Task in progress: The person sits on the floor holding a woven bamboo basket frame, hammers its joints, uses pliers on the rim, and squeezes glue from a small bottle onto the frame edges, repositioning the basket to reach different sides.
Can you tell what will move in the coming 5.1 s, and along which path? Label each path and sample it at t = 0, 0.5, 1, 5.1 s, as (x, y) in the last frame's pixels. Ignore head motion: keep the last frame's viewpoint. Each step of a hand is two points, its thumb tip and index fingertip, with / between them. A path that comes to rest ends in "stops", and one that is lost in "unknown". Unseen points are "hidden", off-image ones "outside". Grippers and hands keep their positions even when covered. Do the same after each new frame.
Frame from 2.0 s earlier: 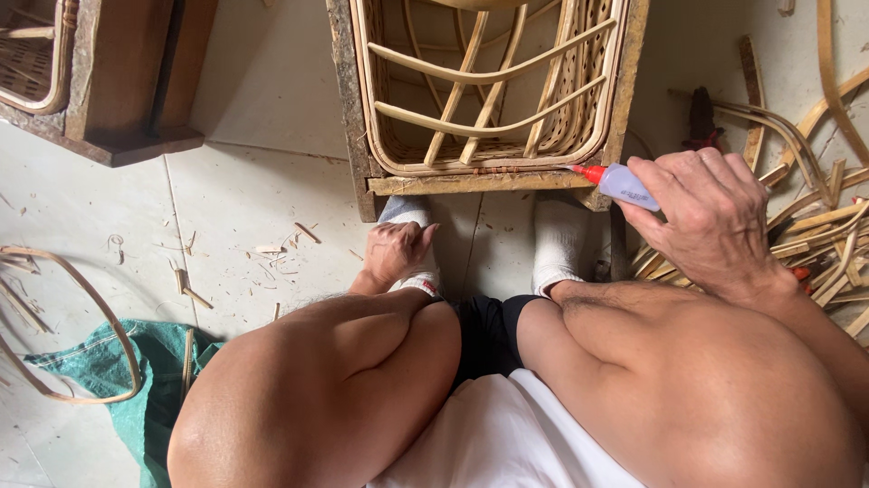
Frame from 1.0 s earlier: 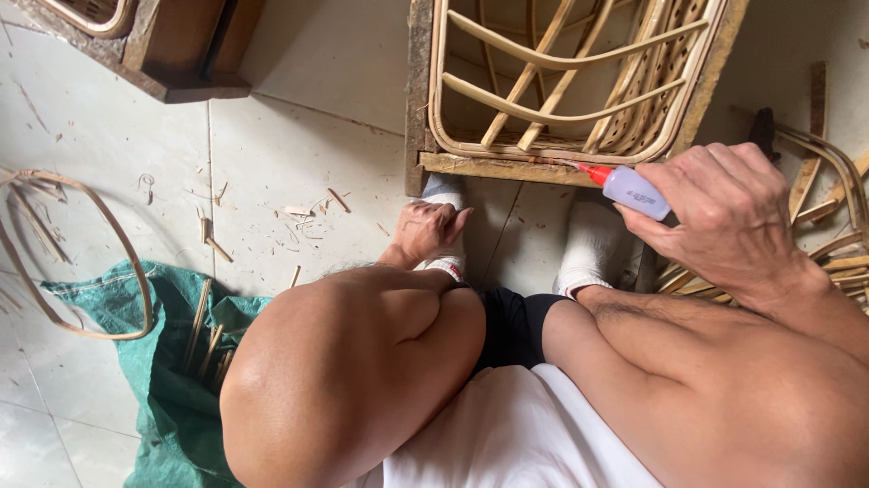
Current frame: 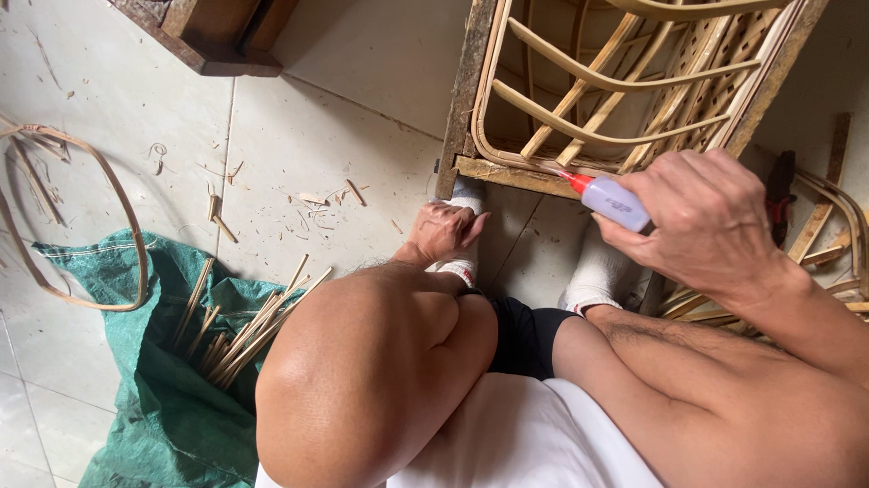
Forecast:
small glue bottle with red cap: (612, 202) (581, 188) (600, 102) hidden
left hand: (476, 315)/(456, 344) (473, 324)/(456, 347) (469, 320)/(452, 338) (485, 242)/(474, 244)
right hand: (602, 212)/(628, 188) (575, 197)/(601, 174) (599, 121)/(615, 74) outside

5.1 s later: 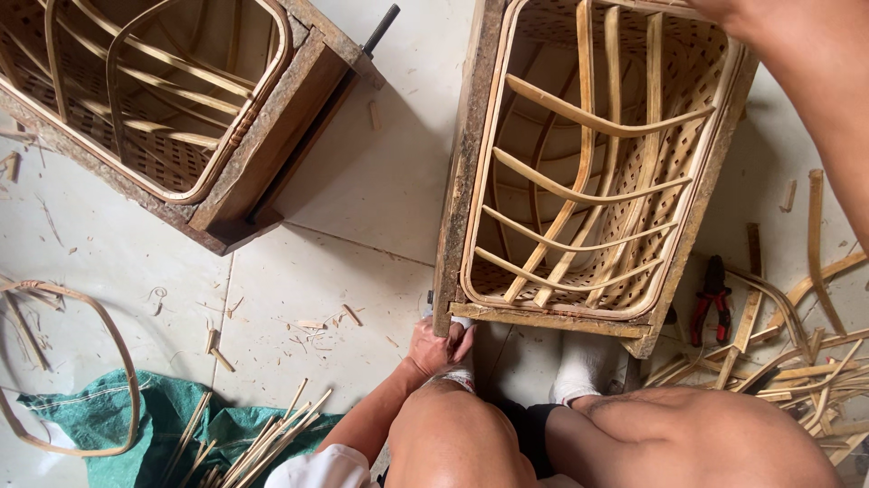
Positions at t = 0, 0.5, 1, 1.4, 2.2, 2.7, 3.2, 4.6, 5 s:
small glue bottle with red cap: hidden hidden hidden (662, 1) (700, 20) (740, 17) (760, 21) (698, 164) (683, 221)
left hand: (471, 330)/(461, 332) (470, 327)/(459, 335) (468, 329)/(454, 339) (467, 328)/(452, 341) (463, 324)/(447, 339) (458, 328)/(449, 337) (456, 324)/(443, 337) (450, 317)/(438, 325) (453, 315)/(441, 324)

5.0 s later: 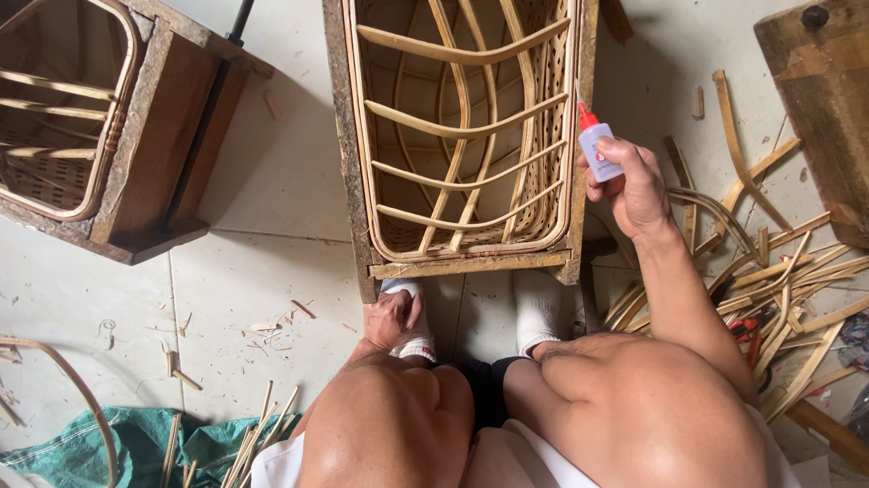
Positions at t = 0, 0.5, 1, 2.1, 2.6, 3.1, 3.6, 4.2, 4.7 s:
small glue bottle with red cap: (599, 149) (599, 169) (591, 209) (606, 257) (591, 247) (576, 251) (566, 246) (542, 244) (514, 242)
left hand: (418, 296)/(407, 307) (420, 291)/(407, 306) (417, 289)/(405, 303) (388, 248)/(342, 205) (395, 249)/(347, 203) (412, 259)/(348, 201) (417, 255)/(351, 197) (427, 251)/(354, 198) (433, 251)/(359, 198)
right hand: (609, 138)/(589, 149) (603, 165)/(587, 174) (598, 206)/(580, 213) (593, 273)/(607, 238) (588, 256)/(595, 228) (575, 259)/(580, 235) (564, 254)/(575, 232) (537, 250)/(540, 230) (507, 249)/(515, 226)

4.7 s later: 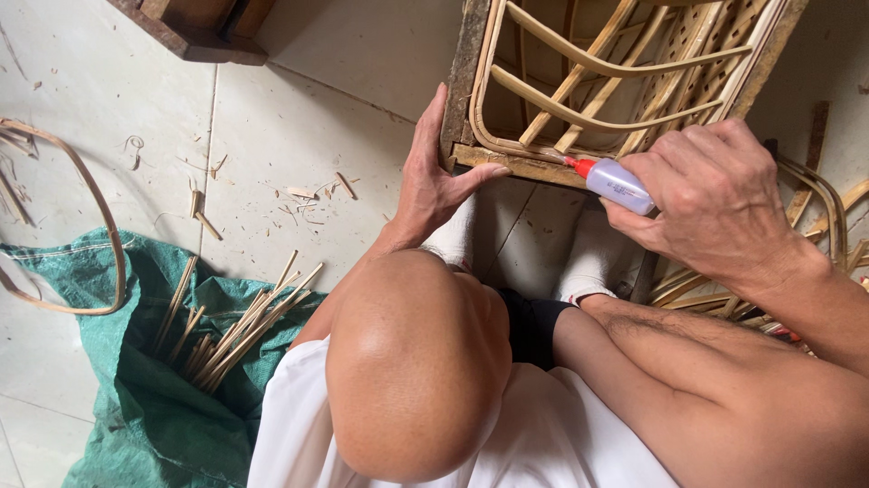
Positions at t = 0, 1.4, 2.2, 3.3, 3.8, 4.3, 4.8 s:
small glue bottle with red cap: (618, 186) (521, 40) hidden outside outside outside outside
left hand: (504, 174)/(441, 86) (471, 131)/(454, 90) (462, 137)/(456, 107) (459, 154)/(453, 122) (455, 162)/(451, 129) stops
right hand: (605, 191)/(627, 167) (551, 10)/(544, 4) unknown

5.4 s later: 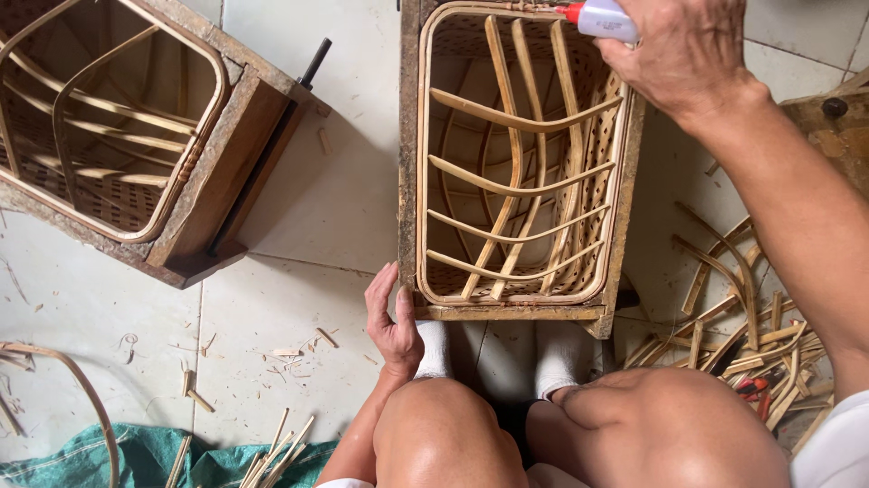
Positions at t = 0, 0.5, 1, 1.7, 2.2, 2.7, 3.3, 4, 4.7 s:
small glue bottle with red cap: (604, 19) (635, 21) (661, 27) (629, 121) (615, 230) (616, 262) (607, 306) (614, 299) (596, 301)
left hand: (404, 291)/(396, 267) (396, 290)/(391, 268) (387, 288)/(383, 268) (378, 290)/(379, 269) (378, 290)/(379, 269) (381, 284)/(382, 262) (392, 278)/(380, 251) (435, 303)/(378, 232) (442, 300)/(380, 229)
right hand: (613, 26)/(620, 15) (638, 26)/(661, 21) (670, 37)/(694, 34) (641, 115)/(616, 136) (629, 227)/(605, 225) (627, 260)/(604, 261) (614, 301)/(596, 309) (609, 309)/(622, 285) (585, 304)/(599, 288)

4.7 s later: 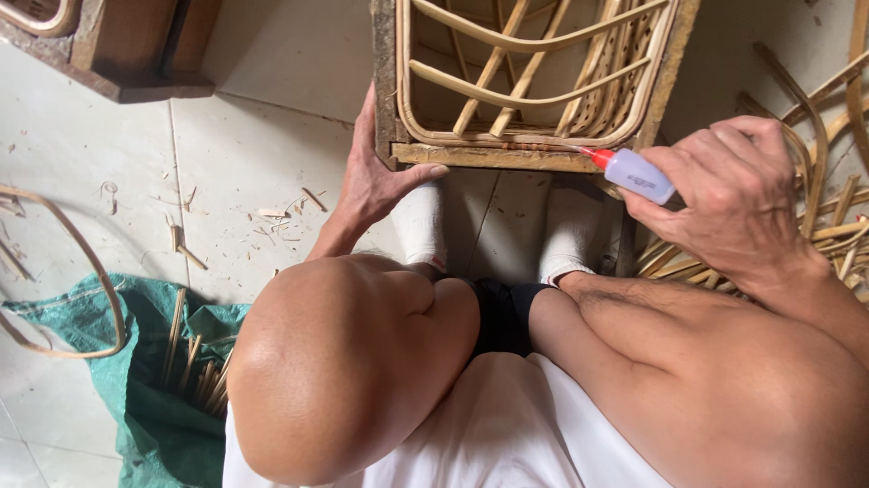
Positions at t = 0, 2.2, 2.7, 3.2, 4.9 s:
small glue bottle with red cap: (637, 175) hidden hidden outside outside
left hand: (445, 175)/(374, 80) (476, 114)/(413, 34) (456, 117)/(397, 30) (464, 154)/(415, 88) (481, 215)/(482, 211)

